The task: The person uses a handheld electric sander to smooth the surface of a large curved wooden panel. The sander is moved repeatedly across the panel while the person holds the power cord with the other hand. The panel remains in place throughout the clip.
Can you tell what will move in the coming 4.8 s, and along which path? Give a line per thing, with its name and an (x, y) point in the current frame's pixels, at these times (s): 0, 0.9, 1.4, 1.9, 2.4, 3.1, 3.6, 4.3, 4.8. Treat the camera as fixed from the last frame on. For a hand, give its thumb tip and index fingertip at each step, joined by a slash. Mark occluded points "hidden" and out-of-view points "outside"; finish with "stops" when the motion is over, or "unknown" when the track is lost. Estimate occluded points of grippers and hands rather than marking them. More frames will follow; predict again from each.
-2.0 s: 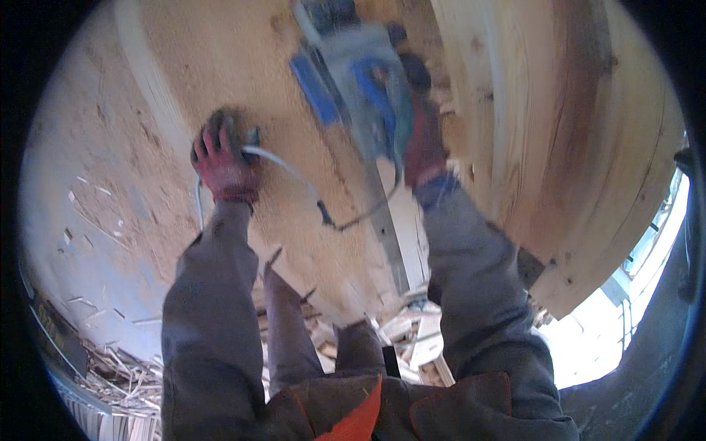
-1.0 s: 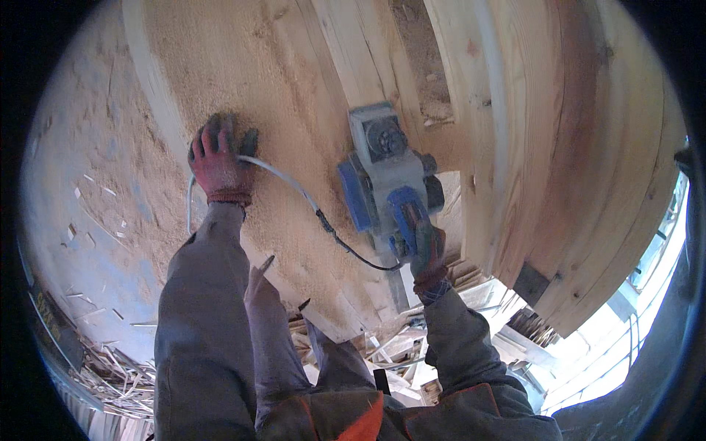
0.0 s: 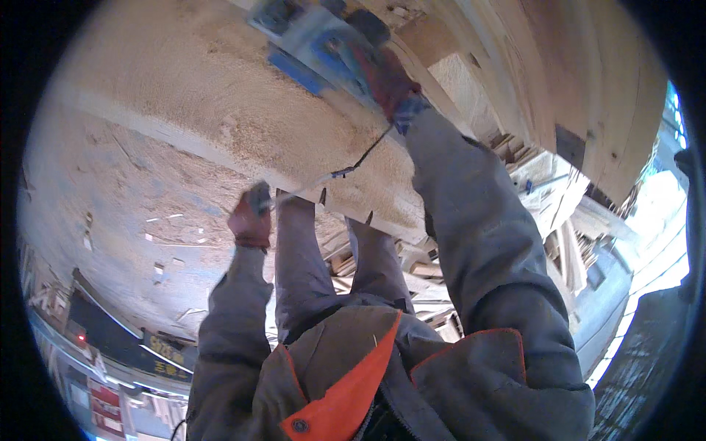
gray and blue electric sander: (314, 46) (392, 140) (457, 198) (434, 155) (450, 166) (452, 172) (429, 144) (456, 178) (389, 75)
gray power cord: (314, 183) (336, 253) (382, 256) (365, 250) (376, 244) (393, 241) (380, 249) (365, 240) (314, 218)
left hand: (270, 198)/(257, 185) (316, 271)/(307, 250) (345, 272)/(342, 254) (336, 272)/(330, 255) (356, 260)/(348, 243) (366, 258)/(369, 239) (376, 258)/(371, 245) (310, 253)/(311, 229) (250, 232)/(250, 207)
right hand: (356, 63)/(348, 45) (394, 161)/(390, 155) (470, 225)/(464, 217) (442, 183)/(439, 172) (451, 184)/(445, 172) (463, 194)/(459, 189) (425, 164)/(419, 159) (475, 206)/(472, 197) (413, 102)/(413, 101)

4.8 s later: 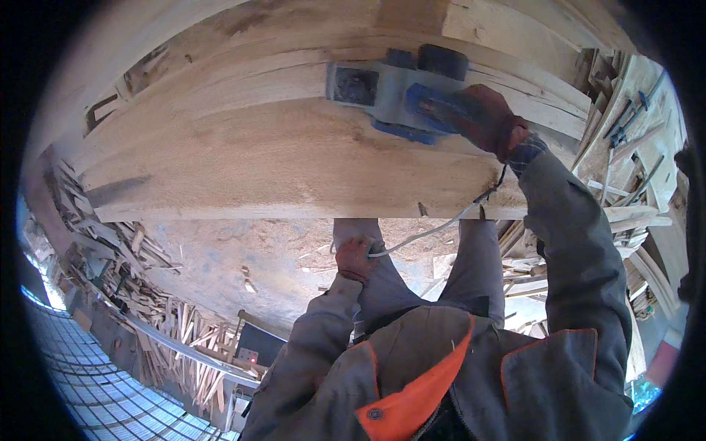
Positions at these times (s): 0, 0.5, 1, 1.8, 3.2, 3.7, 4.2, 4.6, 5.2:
gray and blue electric sander: (402, 96) (219, 106) (389, 88) (522, 95) (345, 74) (360, 68) (193, 89) (348, 74) (441, 75)
gray power cord: (430, 232) (369, 235) (410, 222) (437, 216) (425, 199) (428, 211) (359, 229) (424, 202) (436, 219)
left hand: (376, 261)/(369, 241) (351, 254)/(345, 235) (368, 254)/(357, 235) (383, 246)/(373, 233) (366, 238)/(358, 226) (366, 240)/(357, 226) (360, 233)/(352, 221) (364, 237)/(357, 224) (369, 237)/(363, 228)
right hand: (438, 111)/(446, 101) (221, 117)/(229, 106) (394, 107)/(395, 98) (570, 126)/(565, 115) (397, 84)/(390, 78) (422, 86)/(410, 78) (186, 95)/(201, 90) (385, 86)/(386, 81) (502, 98)/(488, 92)

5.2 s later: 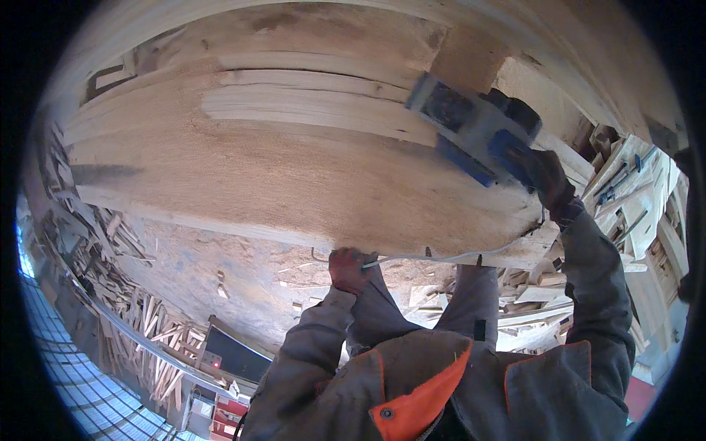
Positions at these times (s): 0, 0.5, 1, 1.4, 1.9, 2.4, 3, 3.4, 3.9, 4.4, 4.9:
gray and blue electric sander: (478, 130) (319, 88) (274, 71) (515, 153) (572, 180) (527, 137) (306, 82) (189, 107) (391, 135) (300, 115) (196, 131)
gray power cord: (436, 259) (429, 255) (359, 259) (429, 267) (454, 266) (447, 269) (439, 259) (397, 258) (438, 246) (435, 254) (396, 231)
left hand: (368, 269)/(363, 259) (370, 272)/(367, 256) (358, 264)/(352, 252) (374, 276)/(369, 262) (387, 284)/(384, 271) (385, 284)/(382, 273) (379, 285)/(374, 274) (373, 281)/(367, 272) (385, 277)/(376, 268) (385, 278)/(377, 269) (359, 278)/(355, 270)
right hand: (529, 165)/(516, 155) (364, 97)/(357, 85) (262, 100)/(265, 96) (547, 183)/(540, 170) (603, 211)/(597, 204) (571, 160)/(560, 161) (372, 79)/(353, 62) (191, 86)/(188, 74) (449, 165)/(437, 147) (344, 129)/(338, 104) (182, 126)/(179, 103)

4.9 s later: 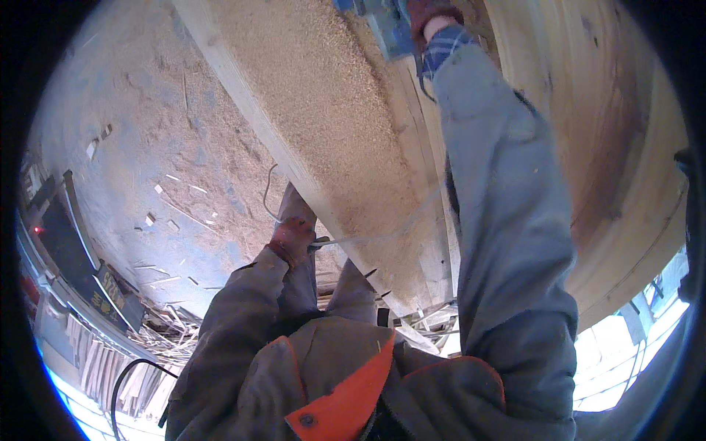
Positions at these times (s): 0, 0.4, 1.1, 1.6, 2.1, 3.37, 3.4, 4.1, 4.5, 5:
gray and blue electric sander: (383, 19) (421, 106) (412, 48) outside outside outside outside (405, 189) (412, 211) (421, 90)
gray power cord: (375, 237) (342, 248) (329, 228) (278, 183) (315, 191) (257, 181) (248, 179) (320, 258) (322, 264) (271, 230)
left hand: (307, 250)/(308, 240) (287, 258)/(287, 240) (251, 201)/(257, 183) (240, 192)/(247, 175) (245, 194)/(249, 177) (238, 184)/(243, 166) (236, 184)/(242, 166) (249, 239)/(257, 232) (257, 238)/(267, 233) (256, 227)/(262, 216)
right hand: (396, 5)/outside (446, 140)/(443, 131) (445, 93)/(435, 93) outside outside outside outside (418, 231)/(409, 216) (415, 252)/(422, 237) (408, 110)/(392, 130)

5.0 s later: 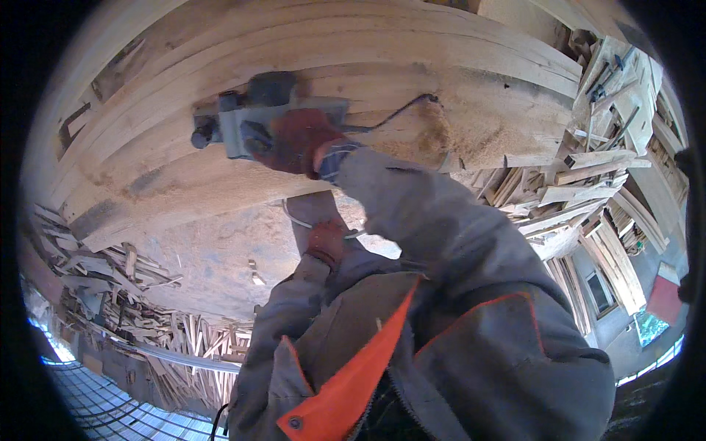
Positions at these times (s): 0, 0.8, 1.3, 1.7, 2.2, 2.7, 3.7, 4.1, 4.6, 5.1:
gray and blue electric sander: (249, 123) (423, 126) (245, 119) (423, 96) (479, 81) (241, 82) (461, 83) (302, 76) (144, 136) (304, 79)
gray power cord: (357, 234) (432, 220) (377, 257) (422, 211) (482, 204) (427, 236) (394, 245) (358, 239) (328, 274) (407, 250)
left hand: (346, 243)/(343, 233) (394, 254)/(386, 242) (362, 259)/(355, 248) (378, 260)/(376, 244) (441, 241)/(439, 227) (390, 262)/(396, 245) (326, 301)/(322, 296) (294, 312)/(289, 305) (269, 307)/(266, 298) (306, 259)/(310, 250)
right hand: (258, 151)/(288, 144) (460, 155)/(458, 137) (242, 151)/(264, 141) (447, 119)/(442, 102) (519, 103)/(507, 98) (240, 98)/(263, 88) (508, 107)/(496, 98) (341, 90)/(333, 74) (138, 149)/(155, 133) (342, 88)/(341, 80)

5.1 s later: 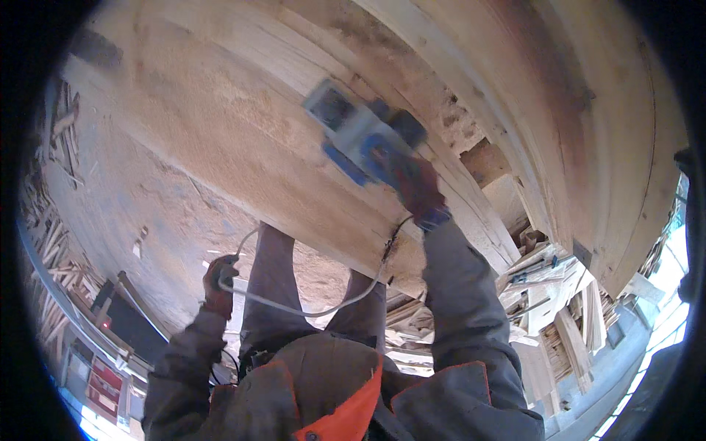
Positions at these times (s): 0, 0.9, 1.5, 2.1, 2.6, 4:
gray and blue electric sander: (364, 132) (393, 137) (291, 47) (315, 75) (456, 191) (371, 91)
gray power cord: (320, 314) (347, 302) (354, 296) (357, 278) (354, 303) (355, 295)
left hand: (226, 266)/(233, 261) (284, 254)/(284, 243) (288, 258)/(286, 241) (284, 254)/(283, 238) (292, 260)/(290, 242) (288, 259)/(287, 242)
right hand: (384, 164)/(382, 156) (427, 173)/(413, 174) (316, 65)/(322, 58) (328, 55)/(325, 50) (486, 225)/(481, 216) (408, 131)/(412, 117)

